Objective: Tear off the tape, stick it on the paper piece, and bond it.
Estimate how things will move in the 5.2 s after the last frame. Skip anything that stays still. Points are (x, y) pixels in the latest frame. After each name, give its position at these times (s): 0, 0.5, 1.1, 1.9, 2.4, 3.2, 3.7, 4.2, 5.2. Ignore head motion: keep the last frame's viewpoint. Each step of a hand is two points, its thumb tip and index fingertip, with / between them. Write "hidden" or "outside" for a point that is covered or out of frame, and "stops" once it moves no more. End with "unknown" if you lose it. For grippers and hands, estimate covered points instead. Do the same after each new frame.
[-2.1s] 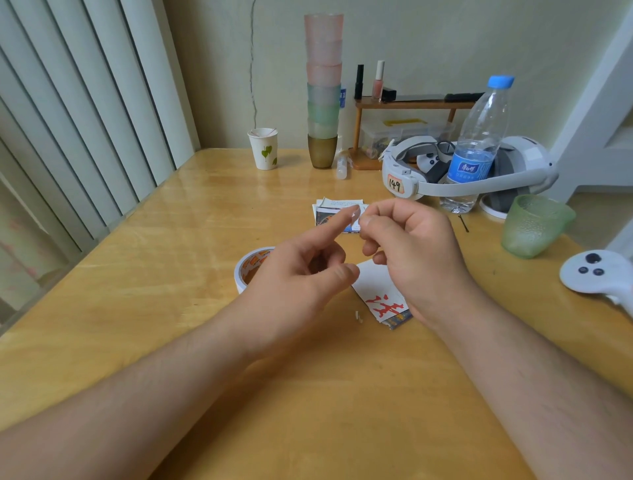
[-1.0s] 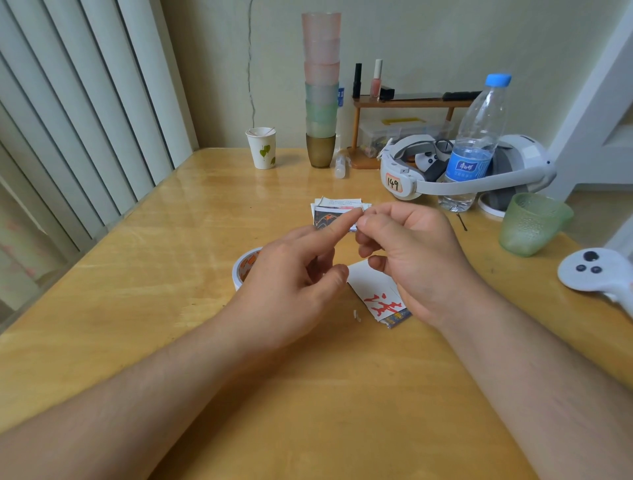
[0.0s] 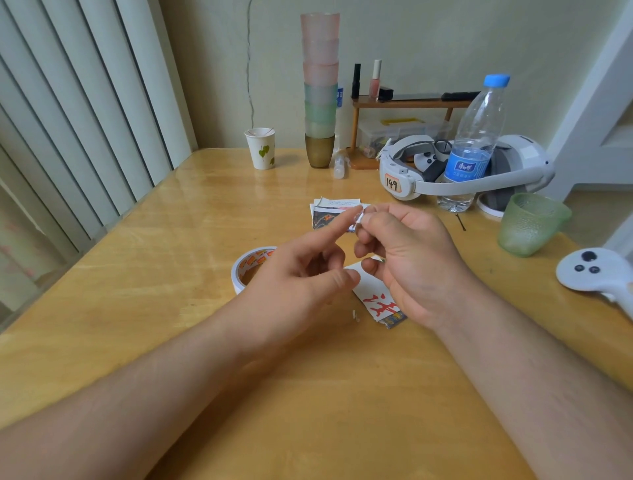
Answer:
white paper piece with red strokes: (376, 289) (376, 289) (376, 289) (376, 289) (376, 289) (381, 291) (373, 248) (359, 243) (369, 253)
small piece of white tape with backing: (358, 217) (353, 214) (357, 223) (432, 240) (432, 242) hidden hidden hidden hidden
left hand: (354, 276)/(362, 210) (344, 265)/(356, 217) (345, 267)/(361, 224) (351, 284)/(371, 250) (351, 285)/(370, 251) (352, 283)/(369, 249) (361, 268)/(347, 203) (333, 253)/(333, 201) (356, 283)/(351, 249)
right hand: (358, 219)/(353, 223) (366, 213)/(360, 221) (361, 222)/(359, 227) (442, 233)/(428, 233) (448, 222)/(424, 220) (365, 274)/(372, 268) (382, 226)/(388, 230) (363, 241)/(357, 232) (377, 240)/(364, 238)

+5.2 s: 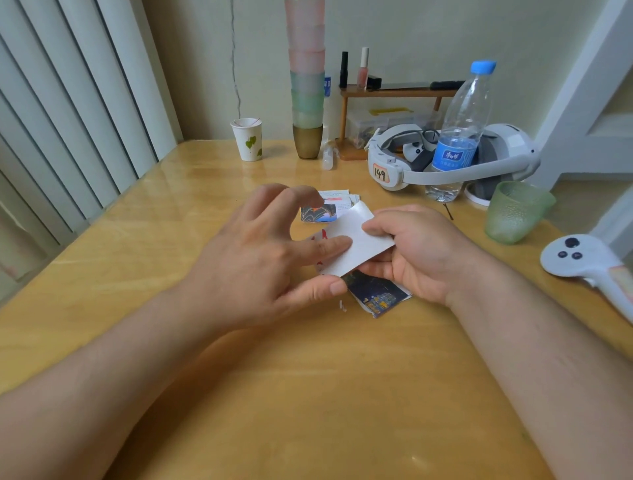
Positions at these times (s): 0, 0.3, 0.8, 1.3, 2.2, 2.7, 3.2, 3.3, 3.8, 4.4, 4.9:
white paper piece with red strokes: (351, 240) (355, 242) (360, 219) (353, 205) (346, 204) (347, 205) (362, 207) (365, 205) (340, 205) (333, 216) (319, 206)
paper piece with night picture and red 者 on the back: (375, 291) (375, 291) (375, 291) (375, 291) (375, 291) (375, 291) (375, 291) (375, 291) (375, 291) (375, 291) (365, 282)
left hand: (340, 272)/(336, 239) (346, 276)/(342, 233) (344, 270)/(343, 210) (344, 265)/(335, 189) (326, 267)/(323, 182) (322, 264)/(319, 180) (315, 233)/(301, 171) (311, 219)/(309, 197) (292, 203)/(314, 203) (303, 221)/(313, 219) (292, 216)/(301, 213)
right hand: (363, 230)/(350, 228) (362, 220)/(348, 222) (373, 200)/(359, 198) (365, 194)/(345, 193) (351, 204)/(328, 208) (355, 201)/(334, 204) (378, 195)/(365, 191) (383, 190)/(371, 187) (364, 192)/(352, 193) (360, 207)/(362, 221) (344, 281)/(338, 250)

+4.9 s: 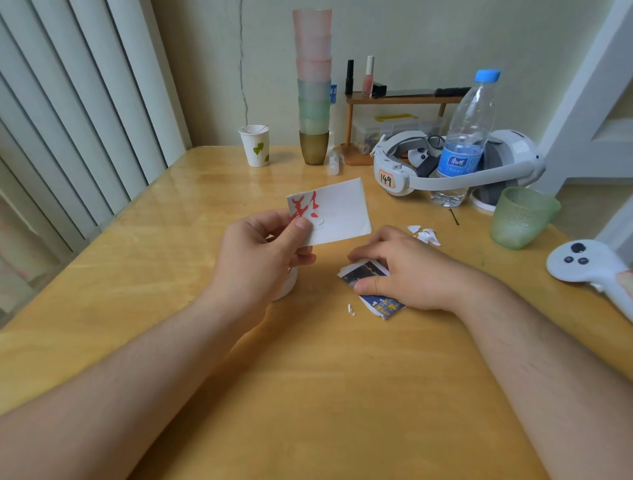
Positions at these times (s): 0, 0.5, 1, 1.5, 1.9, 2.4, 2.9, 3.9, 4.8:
paper piece with night picture and red 者 on the back: (374, 286) (374, 284) (376, 285) (385, 255) (393, 210) (393, 196) (405, 162) (344, 227) (346, 231)
pink and green paper piece marked 2025.5: hidden hidden (368, 299) (377, 277) stops
left hand: (302, 222)/(311, 219) (304, 222)/(312, 220) (305, 224)/(311, 224) (301, 221)/(309, 224) (295, 217)/(307, 219) (299, 220)/(309, 216) (302, 223)/(309, 214) (303, 223)/(324, 217) (308, 225)/(327, 229)
right hand: (352, 285)/(345, 255) (348, 286)/(350, 256) (351, 286)/(364, 268) (398, 231)/(392, 229) (413, 217)/(409, 205) (404, 207)/(414, 190) (410, 192)/(416, 185) (368, 220)/(373, 215) (374, 224)/(378, 226)

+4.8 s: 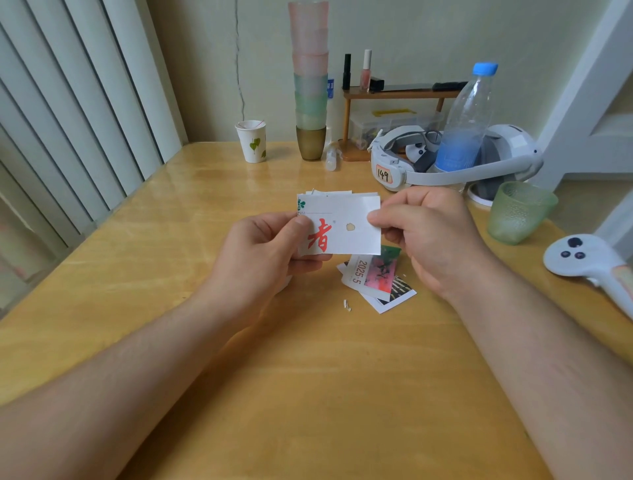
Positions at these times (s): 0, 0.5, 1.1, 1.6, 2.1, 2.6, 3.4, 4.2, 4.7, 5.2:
paper piece with night picture and red 者 on the back: (339, 225) (335, 222) (335, 221) (334, 221) (335, 223) (335, 223) (342, 228) (338, 230) (345, 241) (346, 245)
left hand: (302, 220)/(322, 223) (302, 217)/(319, 231) (301, 217)/(320, 232) (299, 218)/(318, 233) (299, 219)/(320, 234) (297, 218)/(320, 231) (305, 222)/(329, 232) (321, 227)/(333, 223) (327, 237)/(328, 251) (336, 239)/(333, 234)
right hand: (369, 218)/(373, 221) (360, 217)/(369, 217) (362, 221)/(380, 199) (363, 218)/(365, 197) (363, 219)/(365, 203) (363, 218)/(364, 204) (335, 229)/(331, 219) (335, 234)/(326, 221) (342, 242)/(338, 233) (345, 246)/(346, 251)

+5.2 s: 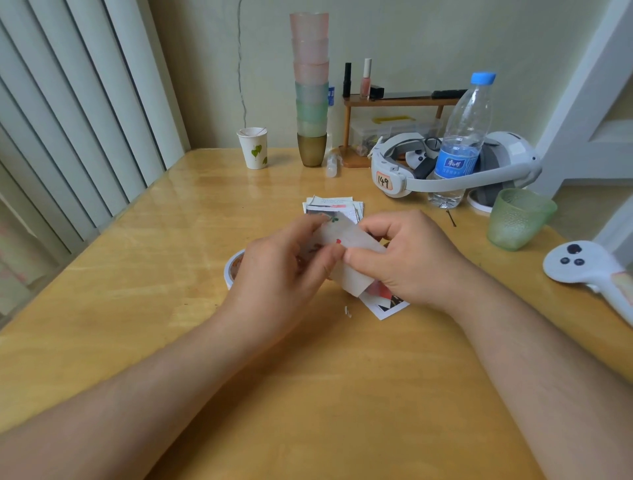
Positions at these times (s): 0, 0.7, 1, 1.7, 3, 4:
paper piece with night picture and red 者 on the back: (346, 252) (337, 249) (340, 269) (337, 277) (339, 249) (342, 253)
left hand: (336, 247)/(334, 242) (330, 235)/(326, 253) (327, 251)/(316, 269) (335, 266)/(338, 239) (336, 247)/(346, 237) (335, 252)/(348, 248)
right hand: (345, 253)/(346, 258) (331, 253)/(332, 241) (347, 260)/(341, 258) (331, 273)/(330, 262) (343, 247)/(340, 249) (346, 247)/(341, 245)

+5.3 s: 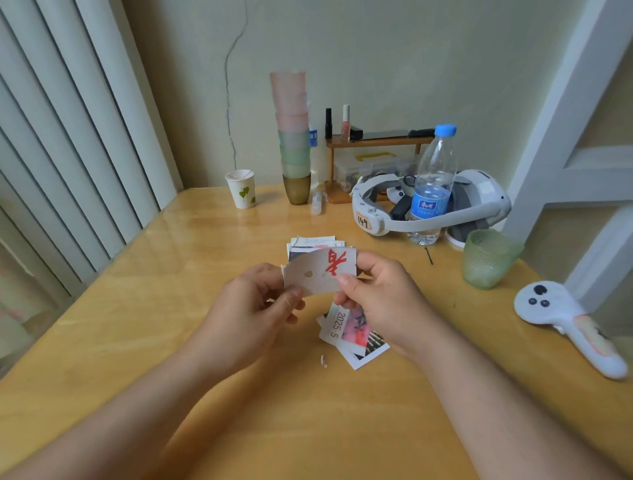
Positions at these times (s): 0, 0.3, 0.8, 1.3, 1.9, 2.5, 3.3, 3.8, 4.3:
paper piece with night picture and red 者 on the back: (320, 271) (323, 258) (307, 227) (310, 256) (312, 255) (305, 263) stops
roll of white double-sided tape: (247, 331) (247, 331) (247, 331) (247, 331) (247, 331) (249, 319) (281, 279) (272, 278) (273, 290)
left hand: (292, 289)/(302, 296) (298, 274)/(294, 286) (294, 232)/(283, 235) (293, 258)/(286, 252) (294, 259)/(294, 258) (256, 353)/(245, 337) (288, 314)/(278, 309) (287, 312)/(268, 312) (279, 296)/(286, 287)
right hand: (340, 275)/(325, 270) (348, 272)/(340, 254) (334, 231)/(335, 234) (334, 258)/(335, 264) (338, 258)/(342, 261) (326, 287)/(316, 288) (300, 293)/(296, 279) (294, 301)/(298, 302) (291, 298)/(297, 291)

